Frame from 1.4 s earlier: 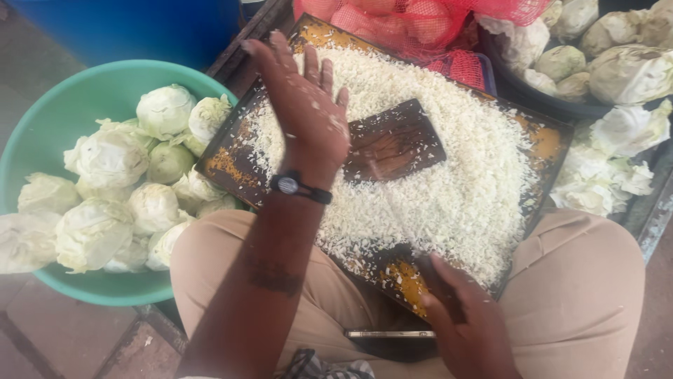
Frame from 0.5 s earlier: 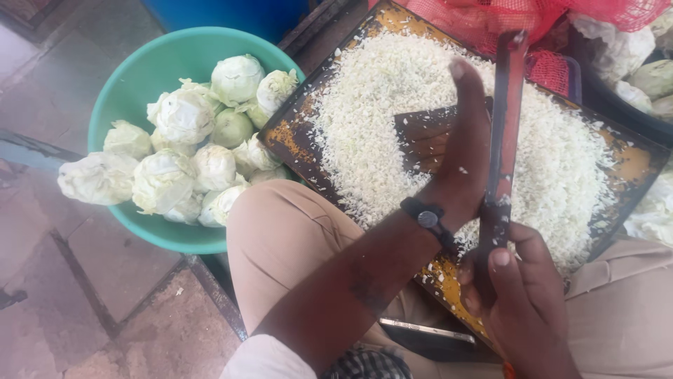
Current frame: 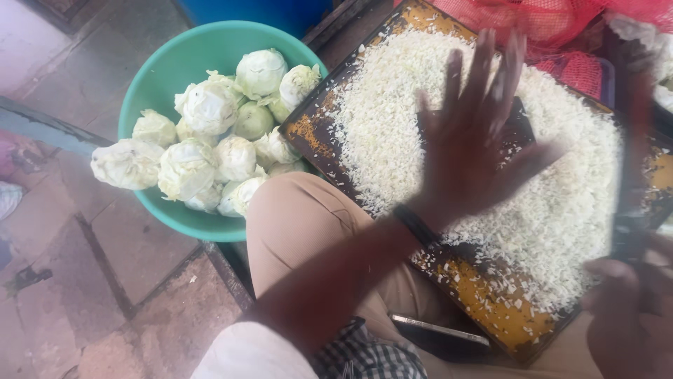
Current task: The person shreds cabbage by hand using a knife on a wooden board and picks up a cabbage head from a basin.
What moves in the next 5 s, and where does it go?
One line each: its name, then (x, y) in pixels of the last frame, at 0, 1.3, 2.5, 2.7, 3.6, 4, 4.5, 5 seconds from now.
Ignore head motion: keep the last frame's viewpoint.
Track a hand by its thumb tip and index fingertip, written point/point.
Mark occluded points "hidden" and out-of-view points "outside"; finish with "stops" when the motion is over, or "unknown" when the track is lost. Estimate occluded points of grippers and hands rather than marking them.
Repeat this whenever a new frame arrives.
long knife with reddish blade: (634, 168) (583, 193) (617, 200) outside outside outside outside outside
small pale cabbage: (276, 147) (277, 143) (463, 168) (518, 200) (521, 234) (514, 237) (515, 237) (509, 249)
loose outer cabbage leaf: hidden hidden (448, 242) (501, 262) (557, 263) (558, 266) (560, 266) (553, 270)
left hand: (546, 149)/(499, 69) (295, 160)/(273, 139) (411, 158)/(469, 148) (485, 193)/(518, 185) (526, 278)/(504, 199) (502, 247)/(492, 202) (500, 248)/(486, 200) (526, 277)/(507, 216)
right hand: (604, 271)/(597, 253) (584, 253)/(608, 242) (550, 279)/(558, 278) (543, 285)/(558, 273) (549, 270)/(573, 262) (556, 274)/(589, 270) (577, 270)/(599, 264) (555, 275)/(581, 271)

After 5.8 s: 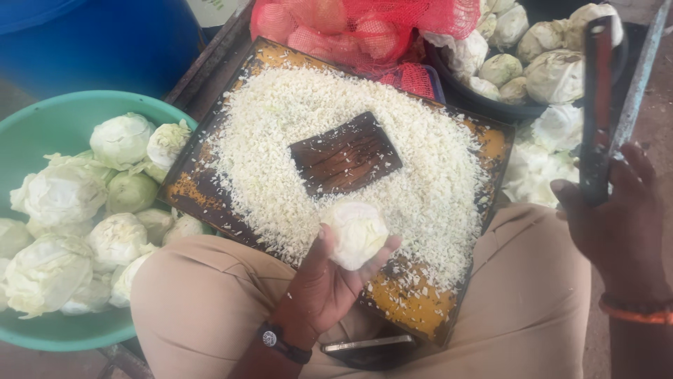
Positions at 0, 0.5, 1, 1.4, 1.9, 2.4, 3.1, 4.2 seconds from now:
long knife with reddish blade: (596, 111) (529, 227) (550, 179) (578, 167) (645, 138) (403, 167) (341, 144) (373, 101)
small pale cabbage: (354, 233) (451, 198) (544, 172) (543, 160) (368, 161) (328, 147) (311, 151) (306, 161)
left hand: (320, 223)/(364, 210) (457, 225)/(443, 186) (553, 199)/(547, 180) (535, 203)/(527, 152) (355, 173)/(348, 137) (336, 178)/(321, 131) (334, 170)/(314, 122) (321, 193)/(308, 141)
right hand: (562, 187)/(580, 178) (519, 236)/(526, 219) (581, 204)/(589, 199) (579, 226)/(593, 227) (565, 195)/(554, 199) (406, 223)/(401, 213) (352, 195)/(369, 181) (354, 169)/(365, 143)

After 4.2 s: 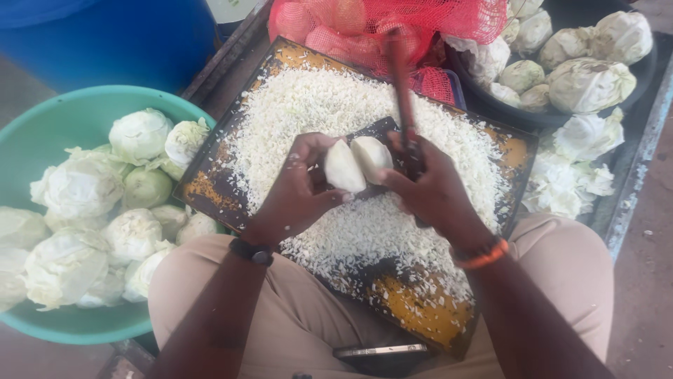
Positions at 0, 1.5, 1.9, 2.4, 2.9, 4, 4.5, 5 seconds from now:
long knife with reddish blade: (404, 105) (409, 205) (414, 205) (424, 210) (406, 212) (413, 212) (403, 206) (397, 202)
small pale cabbage: (345, 166) (363, 159) (361, 152) (361, 152) (368, 167) (367, 165) (364, 167) (367, 162)
pale cabbage half: (372, 158) (496, 140) stops
left hand: (348, 196)/(337, 144) (324, 156)/(342, 140) (330, 103)/(336, 94) (559, 94)/(582, 42) (356, 159)/(360, 152) (354, 148)/(356, 148) (352, 166)/(352, 157) (352, 154)/(344, 159)
right hand: (383, 173)/(393, 148) (414, 262)/(420, 220) (420, 262)/(427, 224) (426, 257)/(435, 220) (417, 267)/(420, 221) (431, 270)/(428, 227) (423, 262)/(417, 216) (420, 257)/(413, 213)

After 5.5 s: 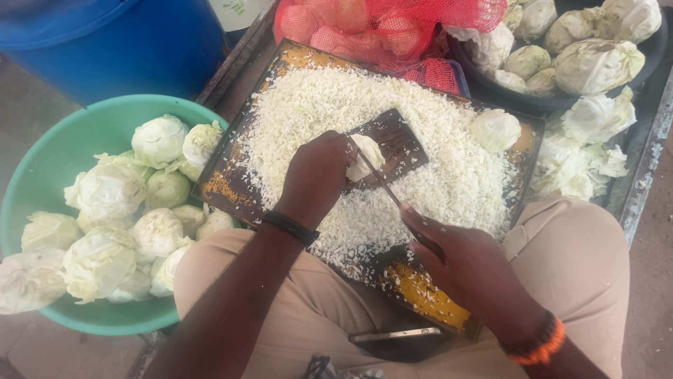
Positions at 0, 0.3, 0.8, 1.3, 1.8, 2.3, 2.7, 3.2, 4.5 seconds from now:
long knife with reddish blade: (392, 196) (414, 221) (409, 221) (409, 218) (398, 206) (390, 205) (424, 241) (189, 293) hidden
small pale cabbage: (363, 157) (362, 154) (357, 155) (354, 156) (354, 154) (353, 151) (346, 150) (374, 143) (373, 148)
left hand: (348, 159)/(347, 156) (347, 161)/(349, 159) (344, 158)/(345, 160) (338, 161)/(345, 163) (337, 164)/(343, 166) (343, 171)/(339, 166) (325, 162)/(329, 162) (332, 149)/(332, 144) (341, 146)/(345, 141)
right hand: (413, 247)/(405, 204) (444, 279)/(433, 233) (438, 282)/(428, 237) (438, 276)/(423, 228) (428, 265)/(411, 220) (417, 260)/(401, 213) (441, 302)/(433, 256) (420, 298)/(411, 253) (386, 293)/(371, 242)

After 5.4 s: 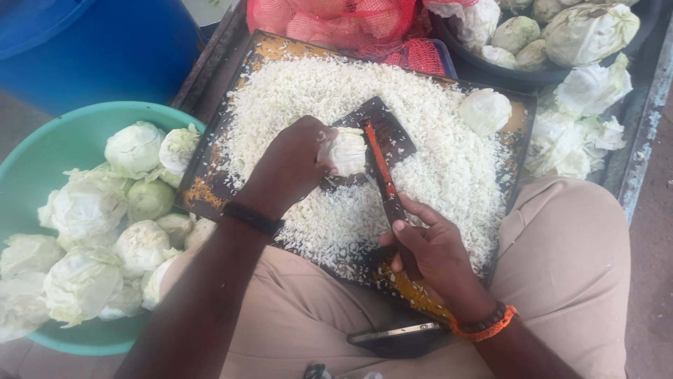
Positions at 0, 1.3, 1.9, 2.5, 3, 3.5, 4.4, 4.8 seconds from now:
long knife with reddish blade: (387, 192) (388, 188) (383, 184) (379, 181) (377, 178) (377, 177) (386, 182) (370, 185)
small pale cabbage: (346, 152) (357, 150) (362, 156) (359, 160) (356, 159) (356, 158) (349, 161) (347, 163)
left hand: (336, 170)/(332, 134) (352, 167)/(343, 138) (352, 127)/(353, 131) (345, 137)/(348, 134) (349, 157)/(345, 137) (355, 164)/(345, 135) (339, 132)/(338, 131) (339, 133)/(336, 133)
right hand: (399, 227)/(398, 199) (398, 233)/(396, 190) (398, 227)/(390, 190) (400, 222)/(394, 189) (394, 219)/(387, 184) (390, 220)/(382, 186) (407, 238)/(398, 201) (382, 228)/(373, 193)

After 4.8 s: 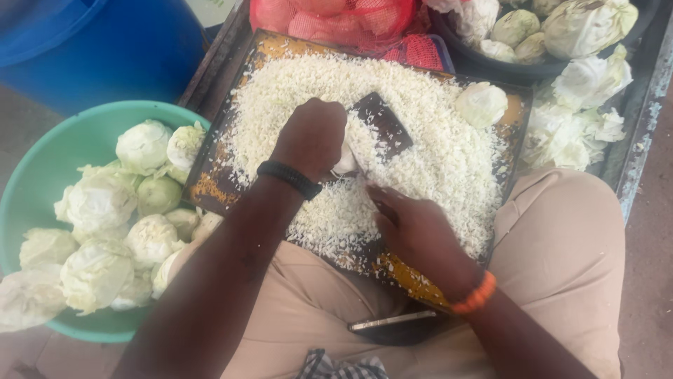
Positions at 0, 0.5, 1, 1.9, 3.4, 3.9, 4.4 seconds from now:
long knife with reddish blade: (365, 179) (369, 177) (370, 173) (357, 179) (368, 172) (371, 164) (363, 166)
right hand: (377, 221)/(368, 187) (382, 219)/(372, 182) (389, 227)/(380, 189) (374, 224)/(365, 189) (381, 210)/(374, 182) (390, 208)/(384, 179) (386, 210)/(379, 179)

